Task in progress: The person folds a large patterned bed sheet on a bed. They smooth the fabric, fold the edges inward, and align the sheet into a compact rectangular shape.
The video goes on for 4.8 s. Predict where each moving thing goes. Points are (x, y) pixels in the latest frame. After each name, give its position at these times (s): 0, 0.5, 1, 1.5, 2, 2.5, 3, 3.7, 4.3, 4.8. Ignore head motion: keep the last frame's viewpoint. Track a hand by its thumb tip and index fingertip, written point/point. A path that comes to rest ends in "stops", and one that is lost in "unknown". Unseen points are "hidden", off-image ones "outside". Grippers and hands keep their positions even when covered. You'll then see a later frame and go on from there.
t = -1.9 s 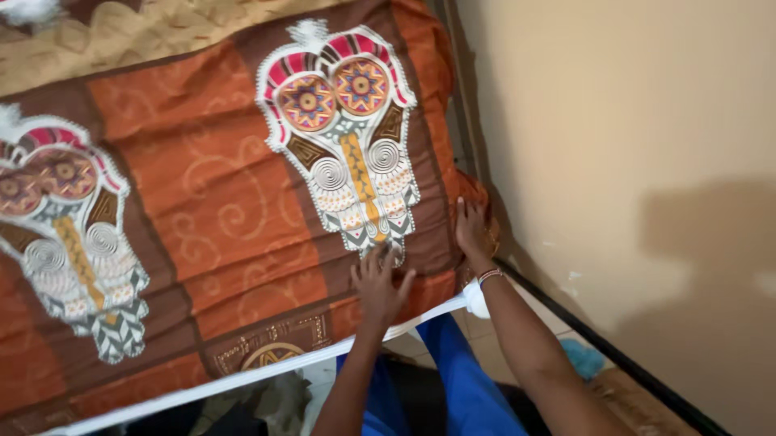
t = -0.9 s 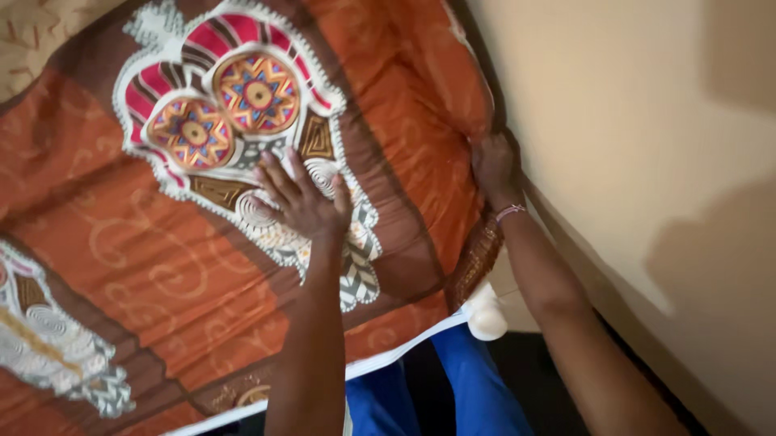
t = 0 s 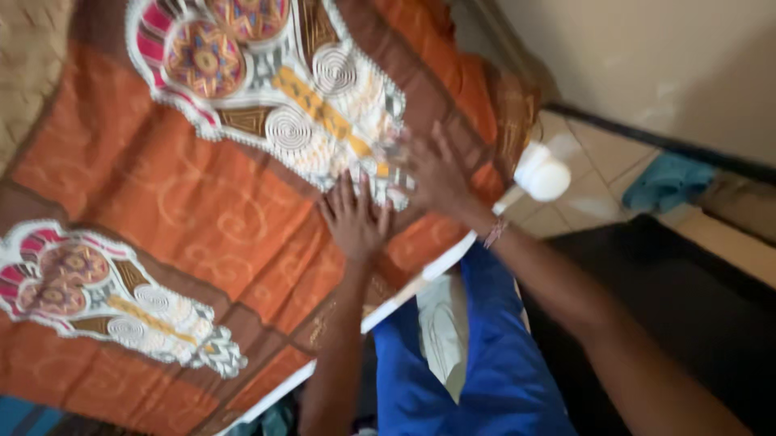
orange and brown patterned bed sheet: (139, 182) (151, 175) (155, 178) (152, 182) (181, 209) (215, 231) (170, 296) (171, 261) (141, 318) (161, 363)
left hand: (387, 201)/(363, 172) (286, 162)/(270, 162) (327, 195)/(312, 175) (285, 256)/(246, 240) (327, 304)/(304, 281) (253, 342)/(233, 324) (108, 371)/(64, 372) (95, 405)/(62, 409) (155, 398)/(122, 392) (39, 400)/(17, 396)
right hand: (390, 184)/(385, 151) (379, 137)/(376, 119) (362, 177)/(360, 159) (413, 181)/(415, 140) (402, 189)/(412, 159) (232, 341)/(216, 317) (199, 316)/(189, 292) (194, 392)/(179, 370) (181, 418)/(172, 393) outside

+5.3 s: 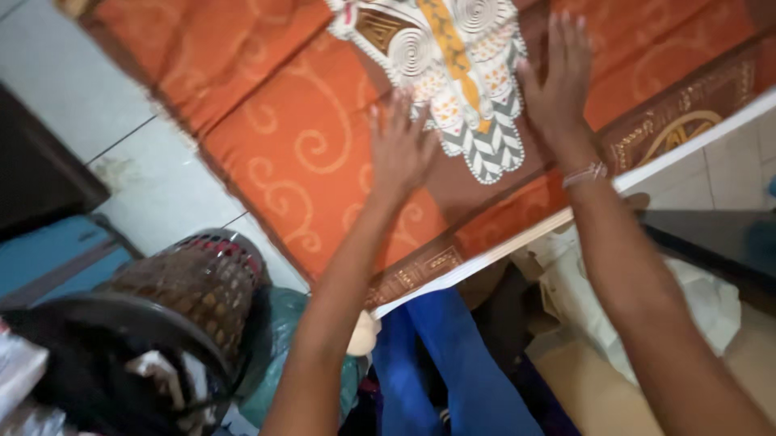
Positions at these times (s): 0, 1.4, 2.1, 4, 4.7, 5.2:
orange and brown patterned bed sheet: (612, 18) outside outside outside outside outside
left hand: (436, 134)/(424, 96) outside outside unknown
right hand: (513, 72)/(541, 29) (598, 59)/(604, 12) outside outside outside outside

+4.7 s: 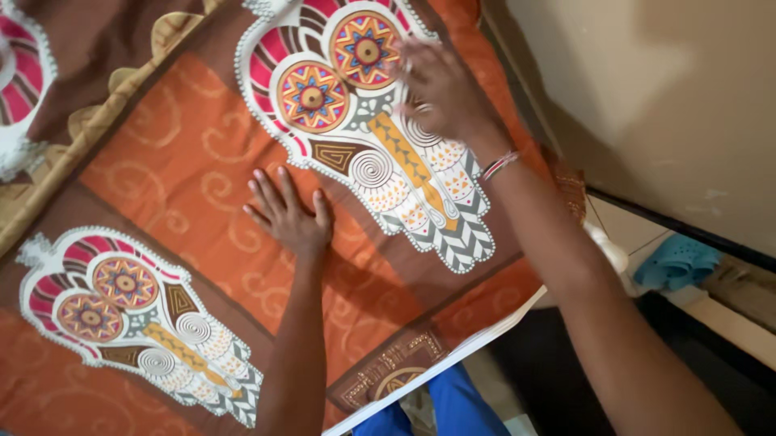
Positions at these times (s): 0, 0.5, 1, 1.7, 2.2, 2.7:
orange and brown patterned bed sheet: (212, 212) (218, 229) (230, 203) (238, 227) (231, 233) (254, 207)
left hand: (315, 190)/(278, 168) (288, 224)/(257, 202) (199, 267)/(156, 278) (526, 245)/(516, 242) (358, 277)/(327, 254) (487, 351)/(500, 347)
right hand: (400, 102)/(404, 57) (370, 207)/(369, 170) (554, 230)/(552, 212) (423, 371)/(418, 347) (399, 274)/(392, 243) (519, 218)/(530, 198)

